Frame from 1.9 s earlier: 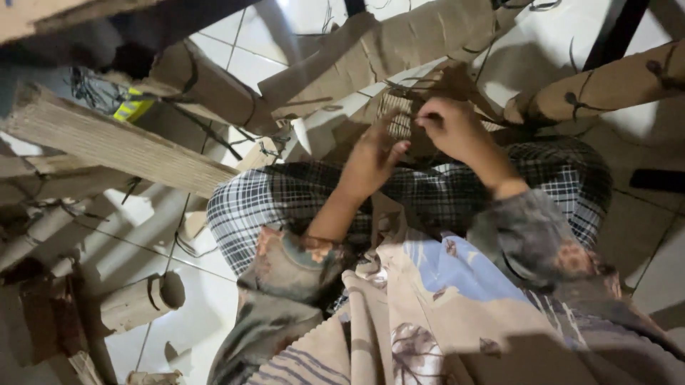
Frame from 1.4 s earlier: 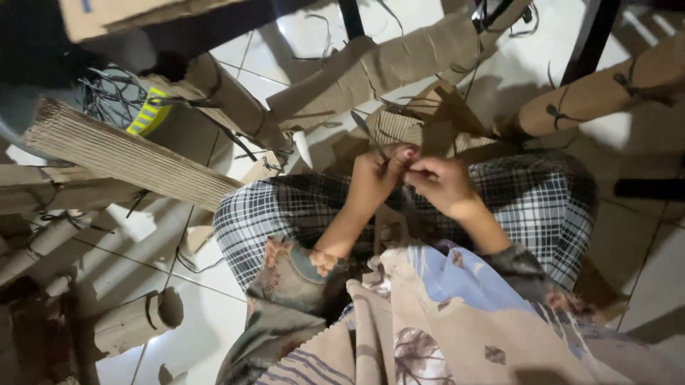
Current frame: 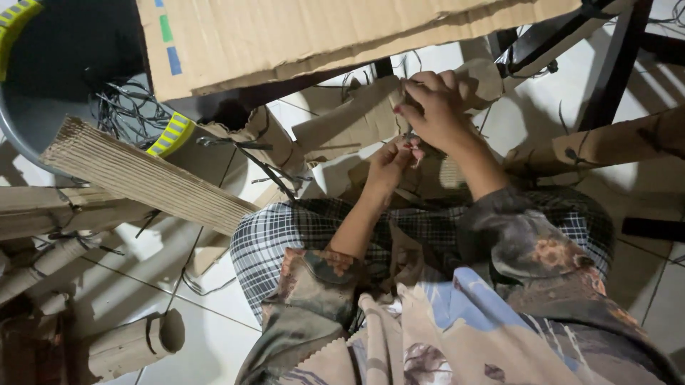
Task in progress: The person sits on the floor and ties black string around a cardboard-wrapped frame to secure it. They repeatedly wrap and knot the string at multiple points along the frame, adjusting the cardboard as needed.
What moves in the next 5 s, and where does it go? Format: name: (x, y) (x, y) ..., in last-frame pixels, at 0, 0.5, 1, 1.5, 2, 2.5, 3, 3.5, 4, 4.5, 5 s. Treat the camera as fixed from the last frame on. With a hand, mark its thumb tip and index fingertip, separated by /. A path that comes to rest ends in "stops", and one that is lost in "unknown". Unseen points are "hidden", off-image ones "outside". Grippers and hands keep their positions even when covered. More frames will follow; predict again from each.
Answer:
black string: (407, 128) (412, 125) (413, 123) (414, 123) (409, 121) (412, 136) (422, 136) (420, 127) (423, 116) (418, 107) (415, 108)
left hand: (408, 143)/(420, 156) (403, 145)/(408, 145) (412, 147)/(396, 140) (410, 143)/(417, 149) (409, 156)/(413, 166) (420, 127)/(427, 118) (424, 117)/(421, 110) (430, 136)/(432, 128) (419, 120)/(423, 115) (419, 114)/(418, 99) (419, 115)/(414, 105)
right hand: (402, 107)/(402, 89) (410, 86)/(405, 93) (392, 77)/(414, 105) (396, 80)/(416, 108) (395, 139)/(392, 148) (409, 149)/(408, 156) (431, 138)/(431, 136) (428, 109)/(425, 111) (438, 101)/(440, 98) (421, 105)/(425, 105) (420, 111)/(413, 106)

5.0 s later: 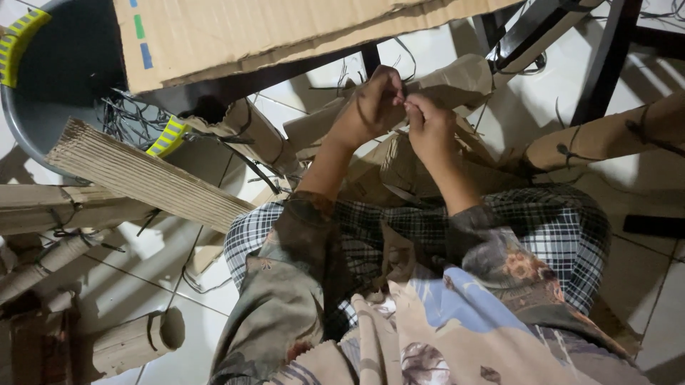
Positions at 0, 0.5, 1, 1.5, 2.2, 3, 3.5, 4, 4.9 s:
black string: (405, 101) (416, 108) (401, 111) (402, 122) (405, 98) (403, 94) (404, 97) (406, 109) (403, 99)
left hand: (408, 107)/(402, 97) (408, 114)/(417, 100) (390, 79)/(389, 84) (391, 81)/(401, 91) (413, 98)/(411, 103) (398, 99)/(402, 72) (403, 106)/(408, 92) (393, 97)/(397, 93) (418, 203)/(420, 198)
right hand: (410, 105)/(404, 100) (418, 104)/(417, 112) (416, 130)/(408, 126) (420, 146)/(409, 143) (404, 107)/(412, 89) (412, 105)/(406, 99) (407, 97)/(399, 96) (416, 121)/(414, 118) (432, 141)/(433, 139)

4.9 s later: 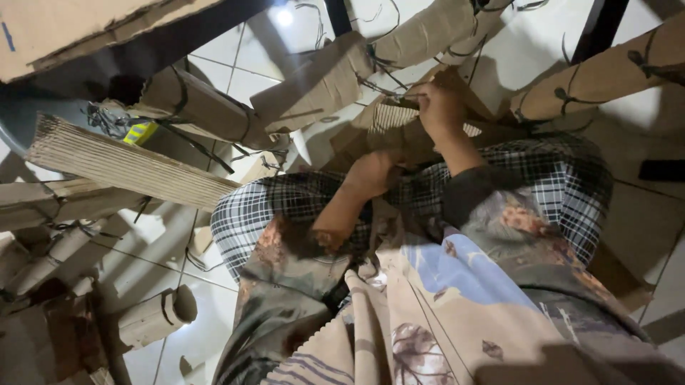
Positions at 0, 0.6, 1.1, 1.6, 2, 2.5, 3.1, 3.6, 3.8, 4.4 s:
black string: hidden (394, 167) (316, 105) (304, 95) (310, 90) (325, 118) (323, 124) (321, 129) (318, 130) (308, 120)
left hand: (404, 169)/(406, 163) (388, 157)/(392, 157) (302, 103)/(314, 121) (312, 130)/(271, 92) (305, 86)/(299, 81) (304, 75)/(302, 94) (312, 109)/(319, 103) (313, 100)/(309, 98) (323, 119)/(322, 116) (297, 103)/(302, 119)
right hand: (419, 100)/(419, 98) (411, 117)/(410, 92) (324, 113)/(325, 93) (307, 87)/(303, 78) (316, 97)/(307, 87) (336, 127)/(328, 116) (333, 136)/(329, 141) (329, 145)/(326, 155) (324, 134)/(318, 135) (329, 120)/(324, 113)

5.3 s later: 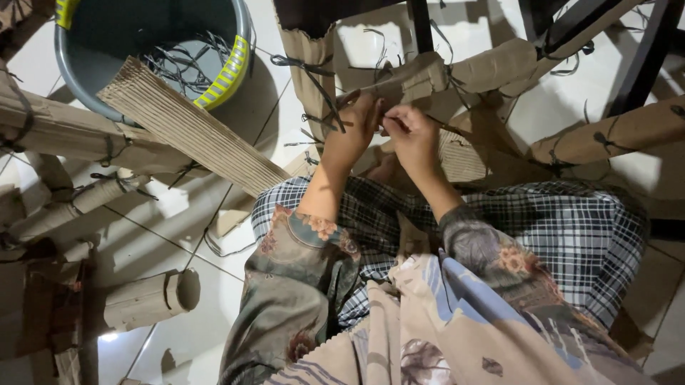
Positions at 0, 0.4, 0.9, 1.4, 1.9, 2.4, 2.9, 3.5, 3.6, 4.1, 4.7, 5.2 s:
left hand: (381, 103)/(374, 111) (377, 118)/(374, 106) (379, 105)/(386, 106) (370, 101)/(377, 114) (362, 92)/(368, 92) (370, 112)/(375, 108) (368, 131)/(377, 132) (394, 123)/(395, 104) (391, 117)/(395, 109) (379, 106)/(381, 107) (384, 102)/(377, 103) (378, 98)/(373, 105)
right hand: (386, 122)/(388, 114) (394, 117)/(386, 114) (384, 110)/(384, 106) (384, 108)/(383, 105) (390, 126)/(390, 122) (380, 118)/(373, 127) (379, 123)/(384, 122) (408, 127)/(405, 123) (403, 117)/(404, 113) (395, 123)/(399, 118) (392, 118)/(391, 106) (389, 110)/(383, 103)

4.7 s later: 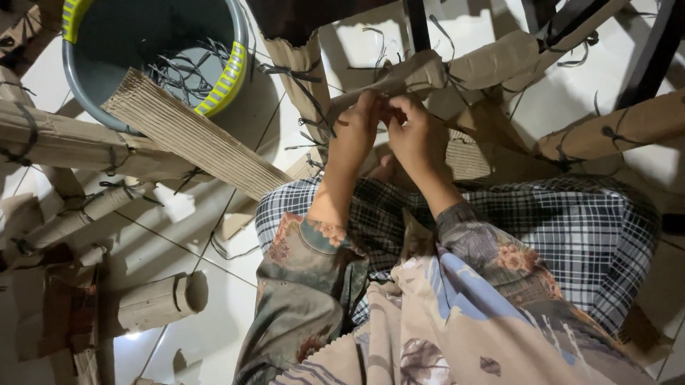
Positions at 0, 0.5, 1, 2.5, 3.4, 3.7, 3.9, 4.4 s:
scissors with black handles: hidden hidden hidden hidden hidden (451, 181) (451, 181) (441, 161)
left hand: (384, 100)/(377, 102) (378, 96)/(373, 103) (368, 89)/(370, 102) (374, 115)/(373, 116) (377, 144)/(376, 141) (414, 203)/(420, 188) (431, 219)/(434, 209) (448, 175)/(434, 171)
right hand: (392, 116)/(391, 104) (390, 108)/(384, 101) (388, 111)/(383, 106) (381, 112)/(375, 109) (415, 170)/(414, 171) (494, 176)/(494, 177) (459, 176)/(462, 175) (447, 167)/(448, 154)

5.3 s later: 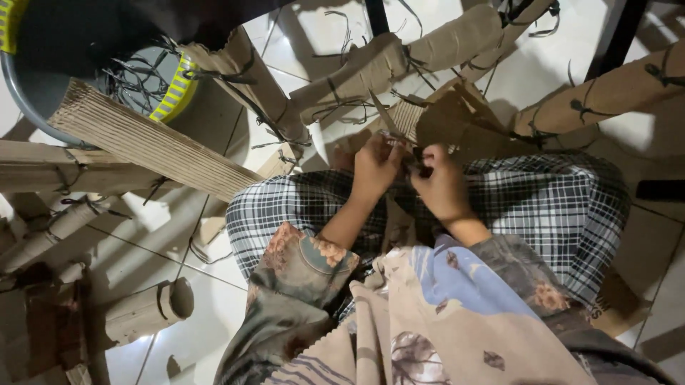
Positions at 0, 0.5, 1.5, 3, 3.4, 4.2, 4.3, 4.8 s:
scissors with black handles: (398, 137) (450, 157) (429, 130) (484, 126) (484, 126) hidden hidden hidden
left hand: (396, 143)/(391, 153) (374, 109)/(376, 106) (405, 133)/(399, 135) (410, 164)/(409, 162) (403, 187)/(407, 179) (413, 171)/(409, 170) (412, 173)/(406, 170) (399, 167)/(402, 168)
right hand: (413, 171)/(426, 153) (461, 171)/(473, 156) (441, 149)/(452, 143) (431, 106)/(433, 110) (442, 81)/(451, 71) (448, 90)/(456, 74) (443, 86)/(454, 81) (458, 105)/(453, 112)

